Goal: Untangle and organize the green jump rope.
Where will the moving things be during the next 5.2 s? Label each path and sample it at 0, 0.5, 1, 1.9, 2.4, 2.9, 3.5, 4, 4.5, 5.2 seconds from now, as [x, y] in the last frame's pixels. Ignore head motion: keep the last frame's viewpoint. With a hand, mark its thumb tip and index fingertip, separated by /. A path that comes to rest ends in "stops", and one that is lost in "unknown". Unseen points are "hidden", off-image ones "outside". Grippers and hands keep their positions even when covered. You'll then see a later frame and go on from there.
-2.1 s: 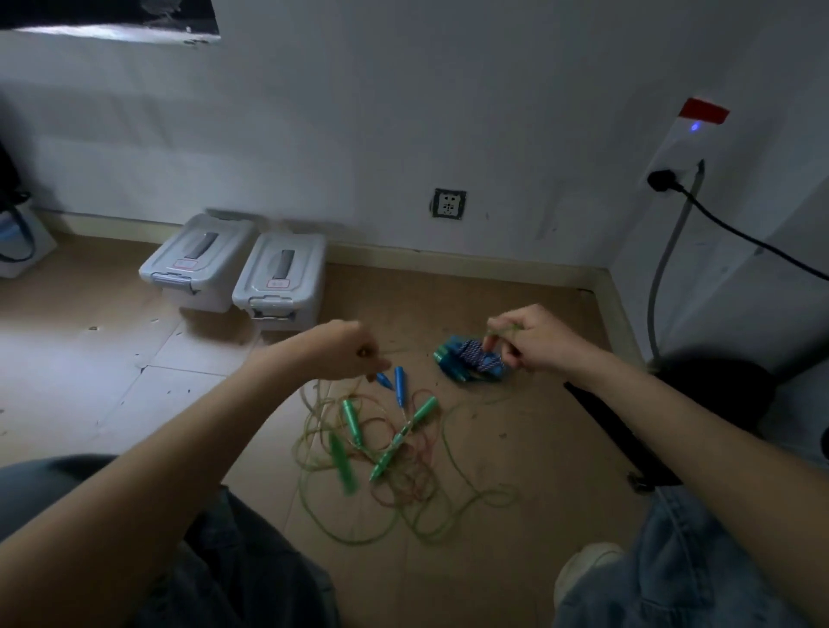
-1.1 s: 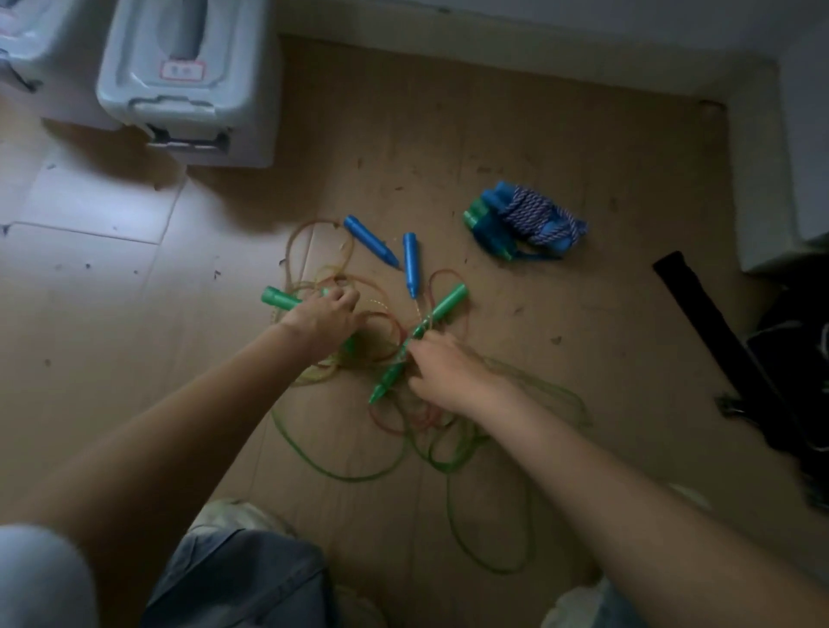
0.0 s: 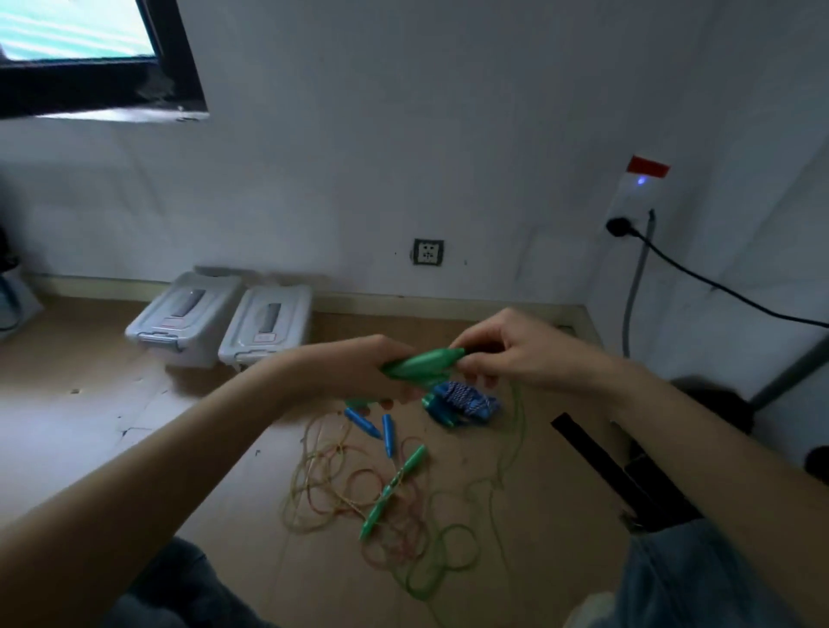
green jump rope: [422, 366] [422, 385] [437, 508] [377, 424] [478, 401] [425, 336] [449, 492] [404, 368] [474, 424] [463, 448]
left hand: [420, 393]/[423, 394] [410, 411]/[429, 405] [415, 518]/[422, 511] [363, 429]/[368, 415] [463, 413]/[458, 385] [425, 361]/[431, 359] [422, 470]/[442, 456] [397, 375]/[382, 378] [442, 443]/[447, 431] [449, 455]/[444, 450]
right hand: [451, 363]/[437, 365] [456, 378]/[459, 392] [439, 488]/[438, 488] [457, 352]/[496, 383] [484, 404]/[491, 416] [447, 386]/[433, 402] [473, 335]/[493, 372] [428, 401]/[449, 437] [438, 401]/[470, 425] [425, 394]/[446, 414]

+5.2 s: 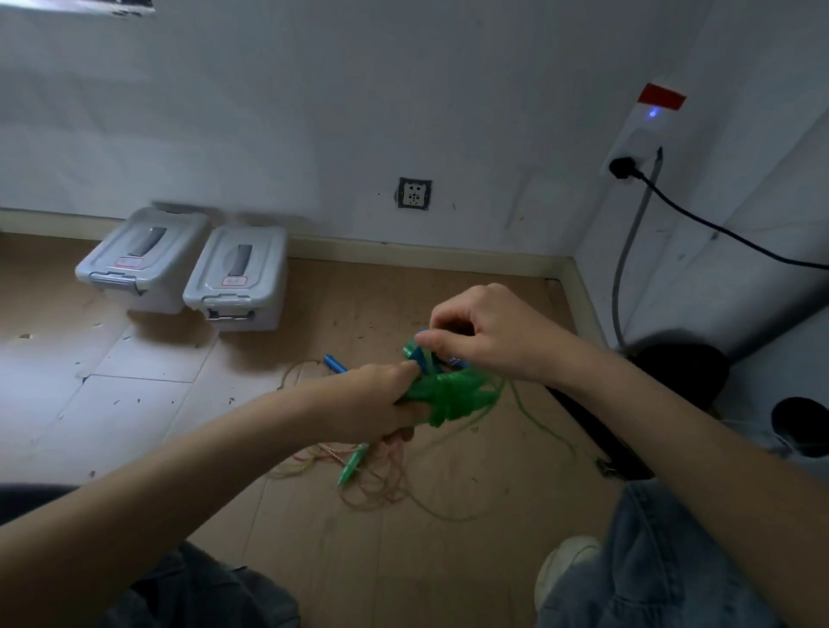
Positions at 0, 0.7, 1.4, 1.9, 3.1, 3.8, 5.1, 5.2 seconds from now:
green jump rope: [449, 394] [391, 281] [452, 371] [393, 331] [392, 295] [394, 254] [410, 333] [401, 326]
left hand: [435, 401]/[429, 396] [373, 302]/[378, 312] [413, 372]/[444, 369] [369, 339]/[372, 334] [371, 311]/[377, 303] [372, 279]/[385, 265] [384, 347]/[407, 325] [395, 359]/[420, 302]
right hand: [410, 334]/[433, 357] [419, 330]/[451, 369] [435, 322]/[455, 352] [413, 337]/[449, 367] [427, 319]/[458, 351] [439, 286]/[465, 350] [424, 296]/[436, 318] [423, 297]/[437, 319]

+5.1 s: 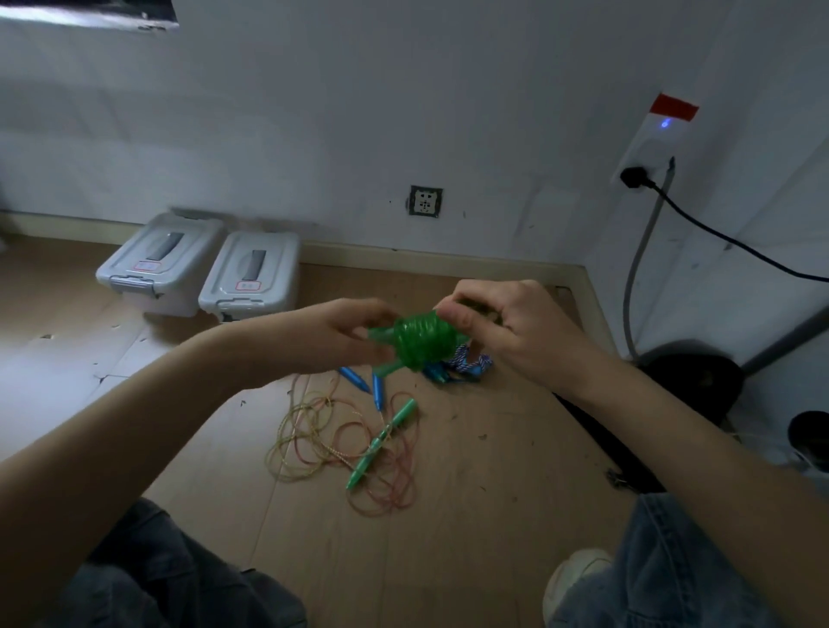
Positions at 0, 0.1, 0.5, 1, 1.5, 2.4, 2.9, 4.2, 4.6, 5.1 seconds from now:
green jump rope: [422, 339] [414, 332] [432, 353] [406, 314] [407, 306] [413, 307] [415, 314] [417, 342] [423, 358] [430, 380]
left hand: [396, 353]/[419, 332] [407, 364]/[432, 309] [446, 386]/[425, 362] [430, 328]/[424, 317] [431, 327]/[409, 295] [442, 325]/[430, 311] [437, 334]/[428, 314] [447, 348]/[445, 347] [440, 368]/[424, 359] [436, 398]/[427, 381]
right hand: [437, 303]/[448, 326] [435, 304]/[449, 326] [453, 287]/[471, 307] [451, 286]/[461, 278] [447, 295]/[451, 299] [439, 293]/[439, 283] [453, 296]/[452, 287] [437, 324]/[427, 321] [451, 343]/[438, 347] [449, 376]/[438, 380]

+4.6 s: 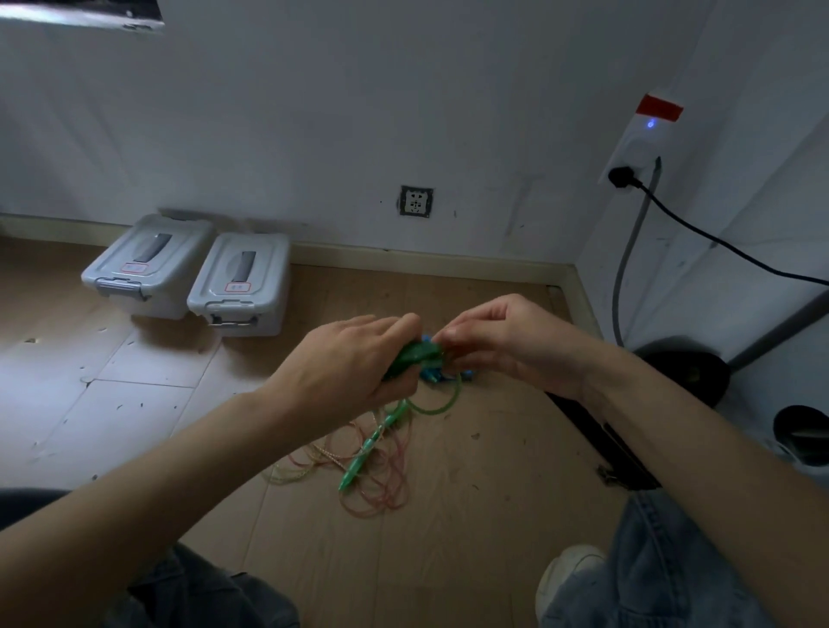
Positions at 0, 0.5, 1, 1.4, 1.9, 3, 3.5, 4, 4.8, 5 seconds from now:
green jump rope: [412, 357] [418, 380] [405, 342] [411, 364] [427, 400] [405, 420] [370, 404] [418, 426] [451, 389] [447, 400]
red jump rope with green handles: [373, 458] [373, 458] [373, 458] [373, 458] [373, 458] [373, 458] [373, 458] [373, 458] [373, 458] [377, 384]
left hand: [429, 368]/[413, 358] [425, 397]/[416, 380] [427, 349]/[402, 342] [425, 370]/[403, 362] [431, 387]/[422, 379] [448, 384]/[442, 405] [405, 376]/[386, 403] [436, 406]/[417, 419] [362, 458]/[360, 441] [355, 464]/[354, 458]
right hand: [440, 343]/[427, 347] [438, 375]/[427, 380] [422, 338]/[428, 339] [422, 365]/[421, 360] [440, 407]/[431, 409] [461, 285]/[479, 309] [418, 356]/[445, 358] [435, 425]/[426, 404] [444, 422]/[449, 399] [399, 439]/[392, 419]

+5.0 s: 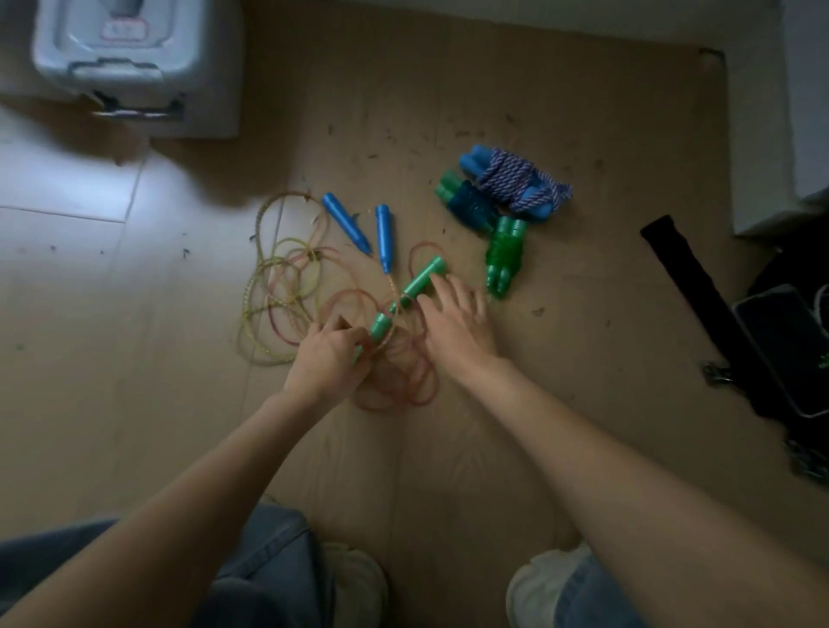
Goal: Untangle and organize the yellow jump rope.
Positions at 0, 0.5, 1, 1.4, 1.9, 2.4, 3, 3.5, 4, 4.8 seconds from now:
yellow jump rope with blue handles: [301, 274] [299, 265] [300, 280] [277, 303] [166, 422] outside outside [365, 425] [501, 312] [458, 206]
red jump rope with green handles: [392, 330] [385, 347] [392, 362] [407, 501] stops
left hand: [366, 352]/[365, 340] [313, 320]/[295, 287] [321, 325]/[308, 323] [282, 90]/[265, 124] unknown
right hand: [429, 319]/[419, 286] [409, 353]/[423, 352] [428, 362]/[448, 341] [224, 171]/[224, 227] unknown

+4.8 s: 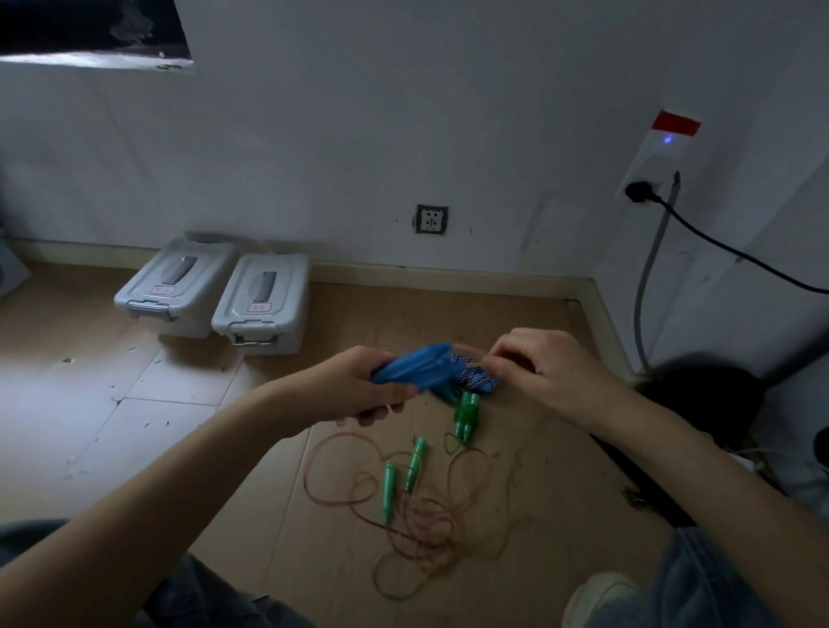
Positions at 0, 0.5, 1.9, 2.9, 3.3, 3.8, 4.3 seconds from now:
yellow jump rope with blue handles: [417, 368] [435, 509] [402, 410] [382, 320] [441, 476] [433, 333] [394, 353]
left hand: [413, 389]/[420, 391] [428, 522]/[434, 517] [383, 407]/[401, 384] [397, 346]/[404, 336] [416, 489]/[419, 493] [421, 345]/[429, 342] [386, 355]/[374, 342]
right hand: [478, 354]/[480, 366] [431, 492]/[449, 504] [445, 366]/[484, 388] [448, 378]/[453, 413] [437, 424]/[459, 443] [442, 371]/[465, 410] [456, 363]/[482, 387]

